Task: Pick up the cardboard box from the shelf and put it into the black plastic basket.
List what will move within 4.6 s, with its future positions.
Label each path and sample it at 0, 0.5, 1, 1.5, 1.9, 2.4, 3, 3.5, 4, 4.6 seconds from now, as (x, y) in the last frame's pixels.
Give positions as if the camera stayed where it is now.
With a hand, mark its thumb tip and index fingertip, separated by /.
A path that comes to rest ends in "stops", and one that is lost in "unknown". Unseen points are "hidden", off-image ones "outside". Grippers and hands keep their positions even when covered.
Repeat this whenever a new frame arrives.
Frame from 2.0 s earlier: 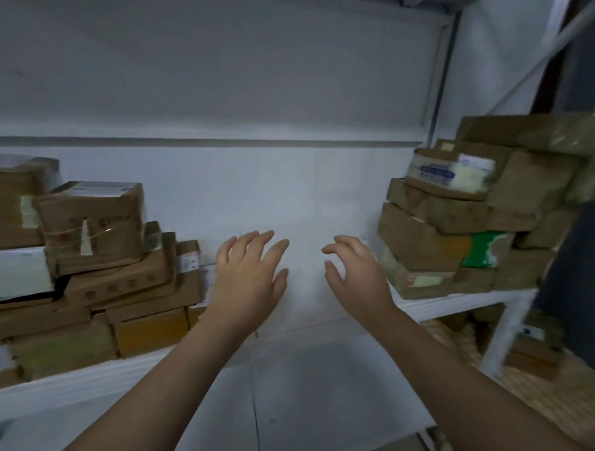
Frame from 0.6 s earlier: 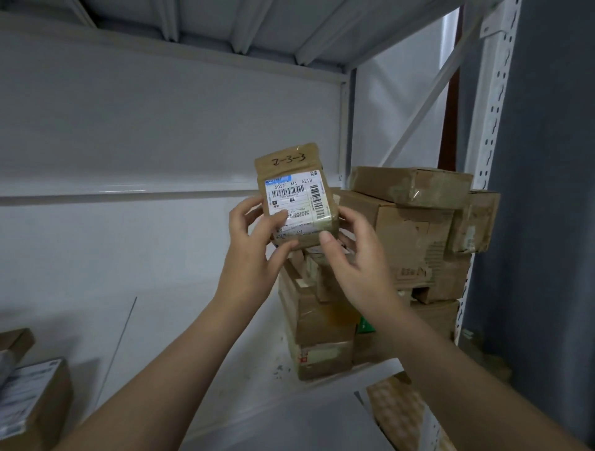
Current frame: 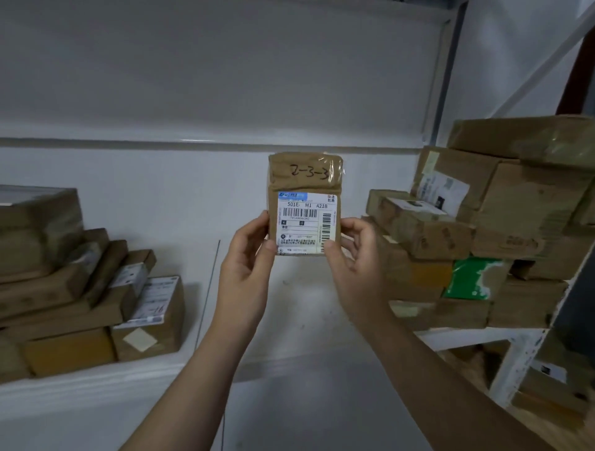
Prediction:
small taped box marked 2-3-3: (305, 205) (225, 277) (203, 310) (205, 305) (204, 311) stops
long box marked 2-1-3: (418, 224) (418, 224) (418, 224) (418, 224) (418, 224) (423, 223) (392, 235) (386, 243) (334, 274) (243, 261)
left hand: (273, 241)/(270, 214) (210, 307)/(205, 279) (166, 334)/(167, 314) (212, 313)/(215, 296) (343, 297)/(344, 276) (417, 255)/(428, 213) (375, 239)/(337, 204) (360, 259)/(330, 227) (294, 292)/(271, 272) (130, 315)/(123, 298)
right hand: (327, 239)/(335, 224) (227, 304)/(238, 269) (212, 320)/(211, 298) (241, 305)/(244, 285) (394, 289)/(392, 272) (466, 247)/(477, 233) (457, 267)/(469, 234) (470, 249)/(490, 230) (422, 281)/(432, 246) (222, 311)/(270, 267)

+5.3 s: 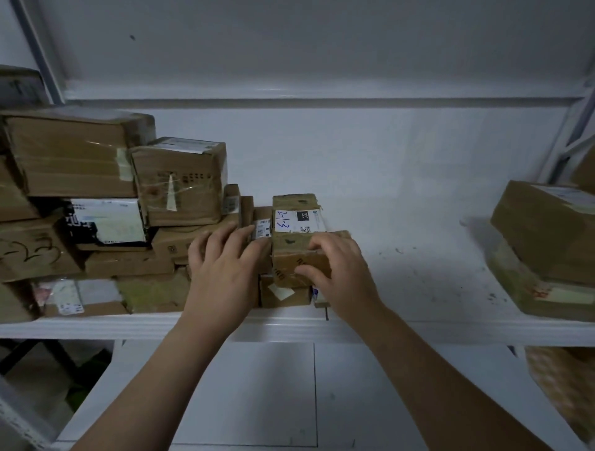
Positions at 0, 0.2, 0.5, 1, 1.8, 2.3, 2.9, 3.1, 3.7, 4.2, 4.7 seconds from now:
long box marked 2-1-3: (301, 237) (302, 236) (296, 222) (283, 232) stops
flat brown box with white label and yellow note: (550, 228) (550, 228) (550, 228) (550, 228) (583, 232) outside (545, 203) (539, 213) outside hidden hidden
left hand: (241, 271)/(256, 243) (268, 257)/(271, 234) (325, 252)/(327, 226) (500, 257)/(505, 234) outside/(554, 232) (594, 215)/(539, 188) (500, 261)/(484, 204) (486, 270)/(471, 212) outside unknown
right hand: (296, 264)/(308, 248) (312, 262)/(309, 245) (356, 264)/(353, 229) (584, 256)/(583, 238) outside outside (573, 251)/(591, 210) (554, 263)/(587, 223) outside unknown

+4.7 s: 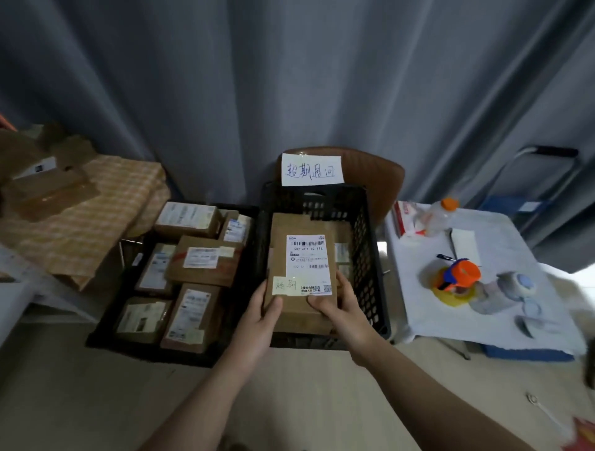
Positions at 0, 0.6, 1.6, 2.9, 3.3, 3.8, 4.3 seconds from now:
flat brown box with white label and yellow note: (303, 268) (299, 211) (284, 214) (246, 234) hidden hidden hidden
left hand: (281, 294)/(275, 272) (286, 235)/(279, 213) (269, 240)/(263, 223) outside unknown
right hand: (307, 296)/(332, 265) (302, 231)/(316, 224) (296, 232)/(304, 224) outside unknown

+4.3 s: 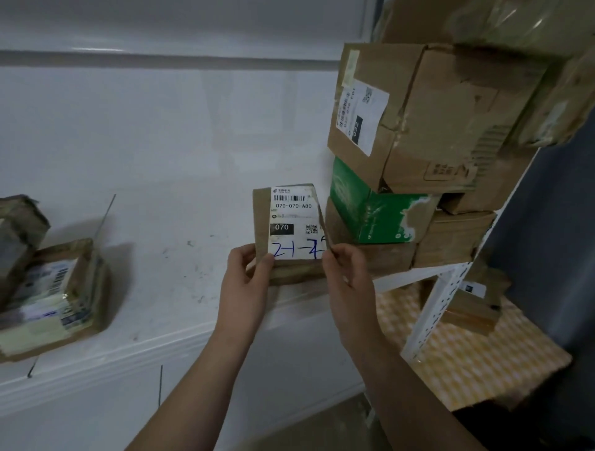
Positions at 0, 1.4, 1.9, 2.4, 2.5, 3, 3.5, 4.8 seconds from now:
small box with 070 label: (290, 232) (129, 270) (121, 273) (126, 281) stops
long box with red writing: (493, 23) (493, 23) (493, 23) (493, 23) (493, 23) (481, 16) outside (97, 145)
left hand: (268, 254)/(265, 247) (58, 320)/(39, 305) (47, 310)/(35, 290) (225, 252)/(224, 220) (275, 232)/(277, 195) (456, 84)/(457, 12) outside outside
right hand: (322, 254)/(326, 251) (145, 265)/(156, 237) (145, 261)/(157, 246) (284, 212)/(286, 186) (349, 196)/(355, 159) (523, 57)/outside (504, 61)/outside (128, 149)/(161, 135)

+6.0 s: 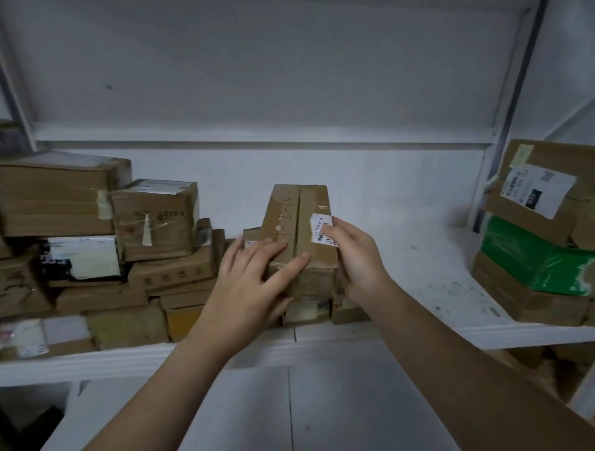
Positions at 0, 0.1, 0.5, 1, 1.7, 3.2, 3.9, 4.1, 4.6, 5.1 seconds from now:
long box with red writing: (299, 237) (278, 230) (249, 240) (260, 246) (260, 246) (260, 246) (260, 246) hidden hidden hidden
large box with 032 label and yellow note: (547, 191) (547, 191) (547, 191) (547, 191) (579, 195) (531, 159) (569, 253) outside hidden hidden
left hand: (290, 295)/(300, 248) (270, 288)/(281, 243) (268, 291)/(254, 251) (371, 268)/(365, 243) outside/(570, 176) (497, 214)/(471, 183) (511, 299)/(472, 259) outside/(540, 325) unknown
right hand: (323, 228)/(313, 218) (305, 222)/(299, 214) (281, 241)/(272, 230) (411, 241)/(403, 233) outside (580, 212)/outside outside outside unknown

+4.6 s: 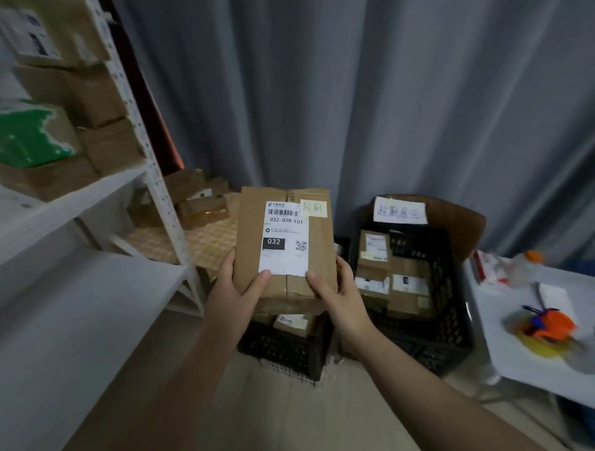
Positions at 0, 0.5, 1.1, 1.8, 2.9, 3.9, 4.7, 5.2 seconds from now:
large box with 032 label and yellow note: (285, 246) (399, 253) (424, 231) (431, 225) (431, 235) (434, 231) hidden hidden
left hand: (268, 269)/(244, 241) (375, 275)/(350, 251) (409, 258)/(396, 229) (414, 254)/(409, 244) (417, 269)/(413, 251) (323, 243)/(316, 231) (56, 201)/(36, 174) (15, 127)/outside
right hand: (307, 270)/(327, 250) (407, 279)/(419, 270) (430, 256)/(441, 256) (437, 257)/(437, 242) (436, 271)/(434, 257) (341, 239)/(335, 234) (120, 175)/(107, 160) (52, 126)/(46, 101)

